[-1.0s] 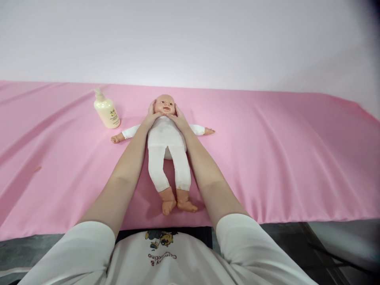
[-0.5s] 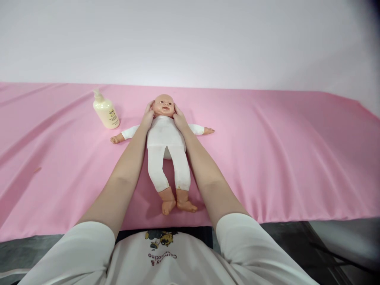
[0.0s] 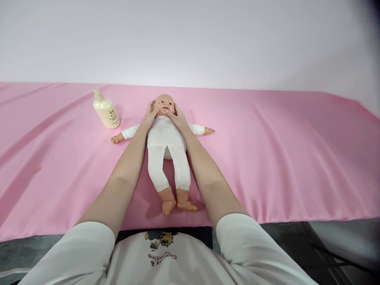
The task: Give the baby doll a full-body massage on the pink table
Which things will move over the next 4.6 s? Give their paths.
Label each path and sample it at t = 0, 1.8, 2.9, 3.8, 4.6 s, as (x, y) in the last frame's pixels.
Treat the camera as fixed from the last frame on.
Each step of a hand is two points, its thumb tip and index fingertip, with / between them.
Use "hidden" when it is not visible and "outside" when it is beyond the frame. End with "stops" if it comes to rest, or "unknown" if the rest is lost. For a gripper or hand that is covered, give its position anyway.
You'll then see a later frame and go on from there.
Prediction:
left hand: (161, 106)/(156, 99) (166, 110)/(157, 98) (164, 110)/(152, 103) (92, 94)/(92, 93) (95, 91)/(91, 94)
right hand: (164, 110)/(172, 101) (165, 108)/(172, 102) (167, 109)/(169, 105) (171, 119)/(173, 110) (171, 118)/(171, 109)

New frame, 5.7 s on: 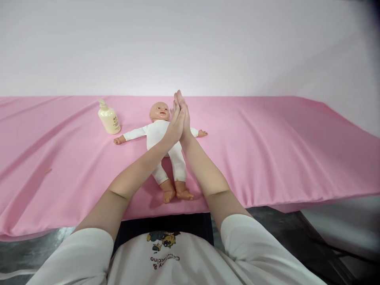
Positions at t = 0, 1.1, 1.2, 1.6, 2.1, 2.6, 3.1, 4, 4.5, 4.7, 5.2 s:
right hand: (168, 103)/(171, 92) (151, 133)/(148, 127) (152, 134)/(148, 127) (156, 135)/(156, 126) (157, 131)/(162, 124) (157, 132)/(155, 125) (163, 129)/(164, 122) (163, 136)/(166, 127) (159, 142)/(157, 134) (161, 144)/(157, 144) (164, 137)/(163, 135)

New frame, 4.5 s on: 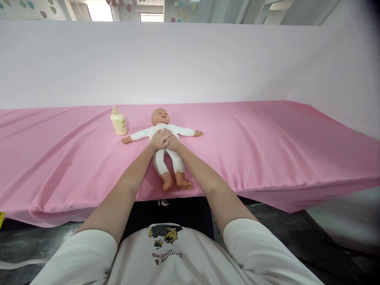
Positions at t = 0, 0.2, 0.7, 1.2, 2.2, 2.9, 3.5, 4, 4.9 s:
baby doll in white outfit: (164, 143) (165, 144) (164, 143) (165, 143) (164, 141) (165, 141) (164, 135) (164, 143) (165, 147)
left hand: (169, 140)/(172, 134) (166, 138)/(169, 134) (159, 135)/(155, 128) (162, 138)/(165, 130) (152, 137)/(149, 131) (153, 156)/(153, 144) (148, 134)/(149, 132) (156, 144)/(155, 138) (96, 172)/(98, 163)
right hand: (161, 140)/(159, 134) (162, 142)/(159, 142) (166, 136)/(165, 135) (164, 137)/(164, 127) (174, 137)/(177, 131) (180, 153)/(176, 144) (177, 136)/(177, 130) (170, 155)/(171, 143) (178, 148)/(177, 142)

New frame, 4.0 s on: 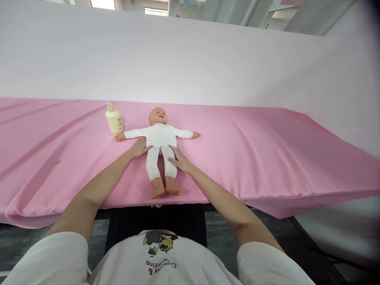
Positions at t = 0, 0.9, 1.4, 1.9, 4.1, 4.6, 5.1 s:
left hand: (152, 145)/(152, 139) (85, 171)/(89, 161) (133, 156)/(135, 149) (145, 132)/(144, 139) (147, 128)/(143, 120) (148, 128)/(142, 119) (153, 131)/(152, 122)
right hand: (166, 158)/(168, 144) (176, 151)/(175, 143) (179, 137)/(176, 140) (182, 128)/(192, 122) (180, 131)/(183, 124) (182, 129)/(184, 125) (174, 133)/(176, 127)

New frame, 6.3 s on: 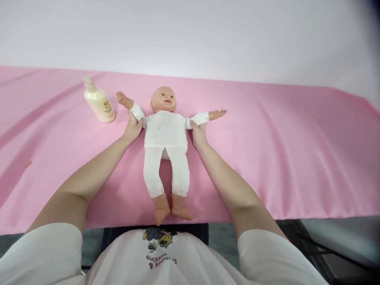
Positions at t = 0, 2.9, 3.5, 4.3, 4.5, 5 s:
right hand: (190, 120)/(198, 113) (194, 120)/(195, 117) (192, 120)/(194, 117) (192, 122)/(193, 118) (187, 124)/(188, 118) (193, 124)/(197, 116)

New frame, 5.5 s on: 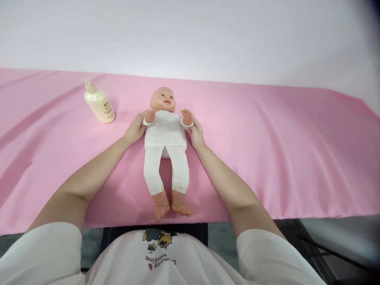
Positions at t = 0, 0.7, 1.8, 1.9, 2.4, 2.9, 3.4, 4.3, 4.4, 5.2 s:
left hand: (149, 123)/(150, 114) (148, 122)/(139, 103) (145, 120)/(137, 105) (144, 121)/(140, 107) (145, 132)/(136, 130) (144, 124)/(137, 120) (143, 121)/(140, 114) (141, 124)/(138, 107) (142, 126)/(140, 109) (145, 121)/(139, 108)
right hand: (185, 122)/(183, 116) (182, 123)/(185, 110) (184, 123)/(189, 110) (184, 124)/(189, 112) (187, 132)/(186, 127) (186, 126)/(187, 119) (184, 122)/(189, 110) (189, 123)/(191, 113) (189, 125)/(190, 115) (186, 121)/(188, 111)

